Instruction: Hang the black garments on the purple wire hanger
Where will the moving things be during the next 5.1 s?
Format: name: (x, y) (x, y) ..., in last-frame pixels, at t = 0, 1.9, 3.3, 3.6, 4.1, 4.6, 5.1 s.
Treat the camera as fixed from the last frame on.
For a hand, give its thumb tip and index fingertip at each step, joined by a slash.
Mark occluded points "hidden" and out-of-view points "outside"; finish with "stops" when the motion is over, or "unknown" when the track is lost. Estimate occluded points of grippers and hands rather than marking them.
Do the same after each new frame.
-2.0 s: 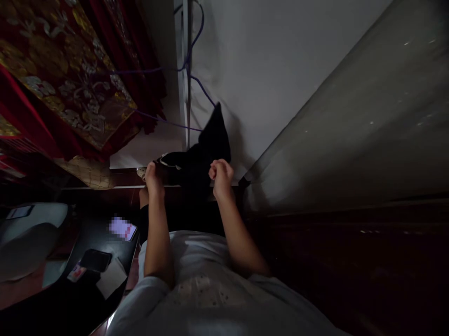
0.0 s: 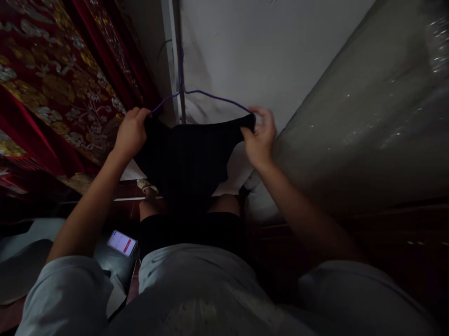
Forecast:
black zip-up garment: (193, 159) (174, 183) (196, 134) (195, 154) (193, 143) (188, 144) (183, 147)
purple wire hanger: (184, 98) (140, 118) (175, 77) (181, 102) (177, 102) stops
left hand: (148, 120)/(150, 119) (144, 107)/(155, 111) (173, 161)/(174, 142) (184, 180)/(183, 175) (191, 188)/(172, 178) (186, 191)/(183, 183) (183, 189)/(184, 184)
right hand: (237, 122)/(233, 115) (201, 223)/(176, 194) (246, 86)/(245, 91) (249, 119)/(246, 118) (196, 182)/(200, 180) (188, 187)/(190, 193) (184, 136)/(187, 142)

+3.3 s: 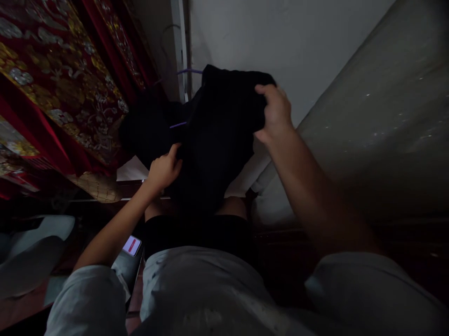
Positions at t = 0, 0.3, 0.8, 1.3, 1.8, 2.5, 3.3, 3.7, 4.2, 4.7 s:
black zip-up garment: (203, 135) (202, 156) (200, 145) (195, 146) (190, 149) (196, 156) (203, 142) (185, 192) (192, 187) (199, 171)
purple wire hanger: (184, 79) (190, 104) (185, 104) stops
left hand: (180, 163)/(181, 144) (190, 182)/(189, 177) (198, 190)/(179, 180) (192, 193)/(189, 185) (189, 191)/(190, 186) (193, 118)/(192, 122) (143, 167)/(153, 165) (175, 170)/(178, 170) (178, 168)/(188, 176) (163, 177)/(156, 176)
right hand: (256, 86)/(256, 92) (259, 121)/(256, 119) (203, 185)/(207, 183) (195, 190)/(196, 195) (191, 138)/(194, 143) (195, 122)/(198, 129) (192, 172)/(195, 177) (190, 190)/(192, 177) (192, 170)/(197, 174) (215, 132)/(225, 137)

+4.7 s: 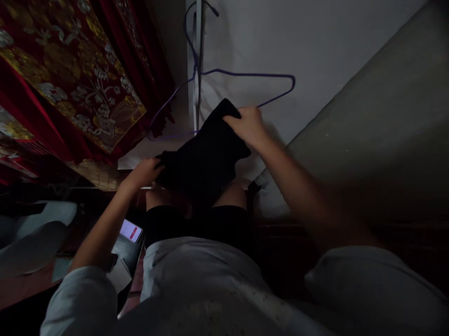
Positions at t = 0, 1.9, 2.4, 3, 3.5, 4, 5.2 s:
black zip-up garment: (205, 161) (200, 142) (188, 153) (177, 194) (204, 130) (204, 142) (201, 133)
purple wire hanger: (202, 89) (189, 70) (142, 79) (170, 140) (216, 42) (201, 72) (203, 68)
left hand: (165, 166)/(158, 165) (155, 94)/(156, 97) (155, 86)/(160, 84) (193, 153)/(186, 160) (152, 111)/(163, 99) (191, 156)/(193, 151) (196, 162)/(197, 163)
right hand: (225, 118)/(235, 124) (271, 76)/(253, 93) (241, 129)/(205, 126) unknown

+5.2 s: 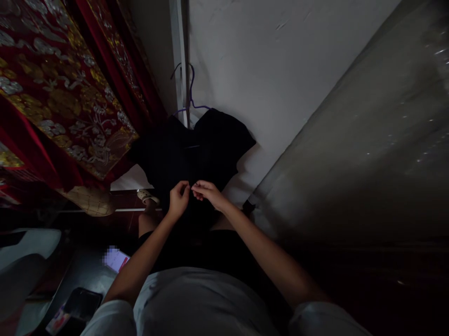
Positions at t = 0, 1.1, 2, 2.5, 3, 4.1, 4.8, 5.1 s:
black zip-up garment: (193, 159) (185, 160) (192, 154) (197, 163) (203, 159) (185, 217) (195, 184) (194, 182)
left hand: (189, 186)/(190, 186) (187, 191)/(186, 181) (201, 181)/(200, 182) (175, 115)/(171, 121) (162, 181)/(168, 191) unknown
right hand: (192, 187)/(194, 191) (193, 180)/(192, 186) (194, 122)/(195, 134) (194, 151)/(194, 156) (206, 188)/(207, 194) (191, 199)/(184, 197) (213, 147)/(219, 152) (218, 146)/(230, 152)

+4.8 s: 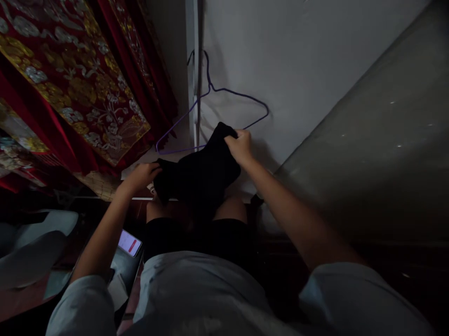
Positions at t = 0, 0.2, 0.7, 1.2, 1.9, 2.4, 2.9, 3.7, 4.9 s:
black zip-up garment: (202, 173) (202, 171) (192, 177) (195, 176) (207, 161) (221, 152) (206, 155) (182, 179) (204, 136)
purple wire hanger: (210, 105) (210, 105) (211, 105) (207, 104) (201, 99) (199, 90) (199, 95) (172, 104) (180, 73)
left hand: (163, 169)/(160, 176) (158, 153)/(156, 159) (173, 122)/(174, 111) (175, 110)/(177, 115) (173, 105)/(170, 113) (173, 99)/(178, 109) (167, 107)/(161, 111) (177, 116)/(178, 119) (184, 161)/(190, 152)
right hand: (222, 136)/(229, 141) (228, 135)/(240, 140) (218, 142)/(224, 147) (226, 145)/(225, 121) (266, 136)/(263, 133) unknown

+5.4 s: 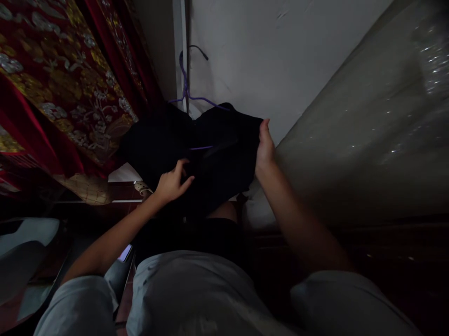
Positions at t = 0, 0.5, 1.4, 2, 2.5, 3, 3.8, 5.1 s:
black zip-up garment: (196, 154) (193, 155) (192, 149) (193, 148) (192, 147) (192, 143) (180, 148) (191, 186)
purple wire hanger: (178, 92) (185, 105) stops
left hand: (192, 177)/(189, 163) (180, 165)/(176, 174) (187, 196)/(187, 186) (192, 193)/(192, 194) (199, 198)/(197, 201) (192, 159)/(192, 148) unknown

